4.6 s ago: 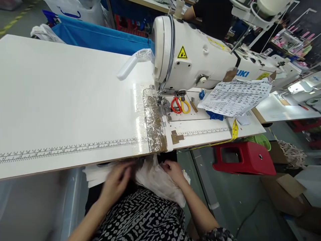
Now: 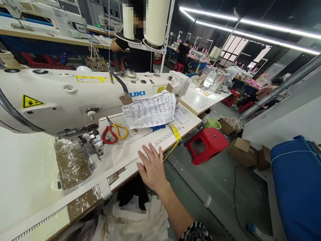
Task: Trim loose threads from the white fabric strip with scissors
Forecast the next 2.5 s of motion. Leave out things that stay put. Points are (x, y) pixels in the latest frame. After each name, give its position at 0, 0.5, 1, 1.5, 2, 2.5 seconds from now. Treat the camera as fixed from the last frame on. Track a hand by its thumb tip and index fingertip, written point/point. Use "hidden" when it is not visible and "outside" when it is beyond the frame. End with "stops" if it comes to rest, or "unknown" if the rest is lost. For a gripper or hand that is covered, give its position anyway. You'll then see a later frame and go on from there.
white fabric strip: (75, 193) (71, 205) hidden hidden hidden hidden
white fabric strip: hidden hidden hidden (127, 208) (122, 206) (110, 196)
right hand: (97, 163)/(96, 152) (100, 170)/(98, 165) (86, 225)/(86, 229) (91, 240)/outside (86, 240)/(84, 240) (77, 221)/(82, 226)

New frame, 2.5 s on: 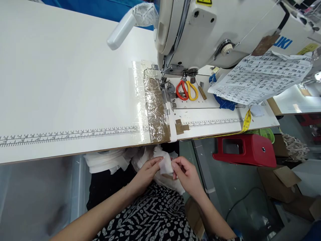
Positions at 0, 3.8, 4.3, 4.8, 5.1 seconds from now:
white fabric strip: (165, 164) (138, 138) (142, 136) (152, 128) (119, 141)
right hand: (132, 162)/(131, 167) (154, 134)/(154, 122) (160, 126)/(161, 116) (154, 133)/(156, 123) (126, 151)/(120, 149)

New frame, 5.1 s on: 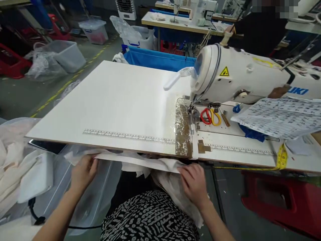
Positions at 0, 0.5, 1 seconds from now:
bundle of white fabric strips: (163, 181) (135, 164) (170, 203)
left hand: (56, 158)/(58, 155) (80, 165)/(85, 151) (117, 187)/(125, 179)
right hand: (142, 173)/(137, 169) (98, 173)/(101, 158) (150, 216)/(153, 203)

